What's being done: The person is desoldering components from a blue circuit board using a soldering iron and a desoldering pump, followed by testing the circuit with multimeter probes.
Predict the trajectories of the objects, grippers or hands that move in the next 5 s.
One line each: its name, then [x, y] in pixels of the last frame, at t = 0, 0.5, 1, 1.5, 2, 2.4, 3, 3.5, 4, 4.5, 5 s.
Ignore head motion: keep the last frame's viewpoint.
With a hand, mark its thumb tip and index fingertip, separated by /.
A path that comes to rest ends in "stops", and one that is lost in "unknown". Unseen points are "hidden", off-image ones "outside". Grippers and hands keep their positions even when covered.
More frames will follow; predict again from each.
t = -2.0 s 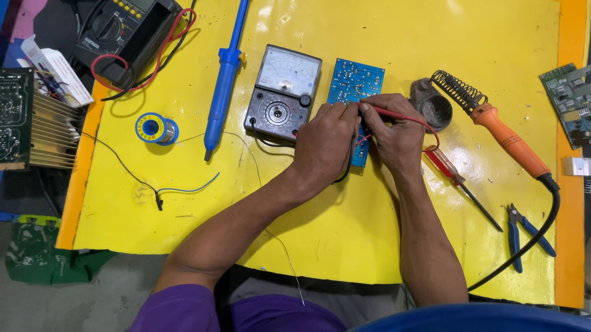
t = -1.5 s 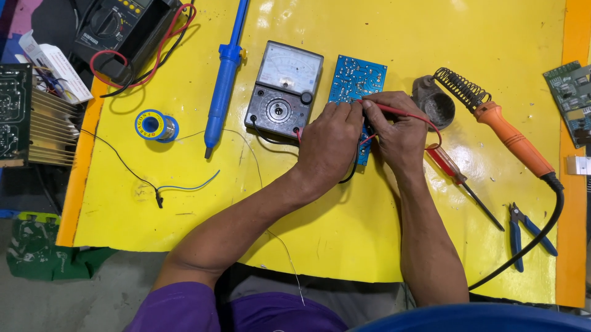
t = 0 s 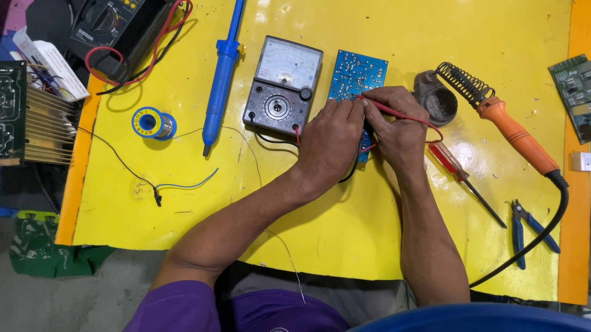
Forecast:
blue circuit board: [355, 94] [355, 94] [355, 94] [376, 119] [365, 114] stops
red multimeter probe: [384, 108] [383, 107] [382, 107] [397, 103] [398, 101] [396, 101] [396, 102] [403, 100] [400, 102] [392, 107] [390, 107]
black multimeter probe: hidden hidden hidden [362, 123] [344, 114] [347, 118] [343, 119] [345, 118] [339, 111] [332, 117] [337, 112]
left hand: [357, 121]/[360, 104] [356, 120]/[359, 106] [358, 119]/[359, 106] [375, 116]/[370, 107] [360, 100]/[362, 94] [364, 106]/[365, 101] [357, 106]/[354, 99] [361, 108]/[361, 102] [352, 100]/[353, 90] [352, 104]/[356, 102] [353, 111]/[360, 104]
right hand: [362, 100]/[364, 92] [363, 101]/[364, 91] [363, 102]/[364, 91] [378, 101]/[378, 95] [381, 96]/[382, 90] [379, 97]/[380, 90] [381, 98]/[383, 91] [387, 94]/[388, 89] [385, 93]/[385, 89] [376, 103]/[376, 99] [374, 102]/[375, 100]

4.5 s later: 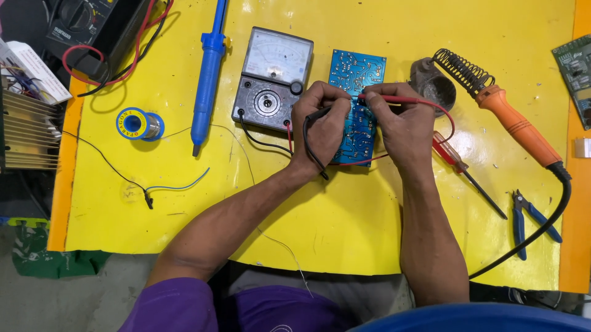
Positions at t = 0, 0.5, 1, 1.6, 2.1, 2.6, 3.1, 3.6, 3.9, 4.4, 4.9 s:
black multimeter probe: [323, 112] [329, 106] [329, 104] [328, 103] [333, 106] [338, 108] [334, 106] [334, 105] [329, 100] [325, 98] [330, 99]

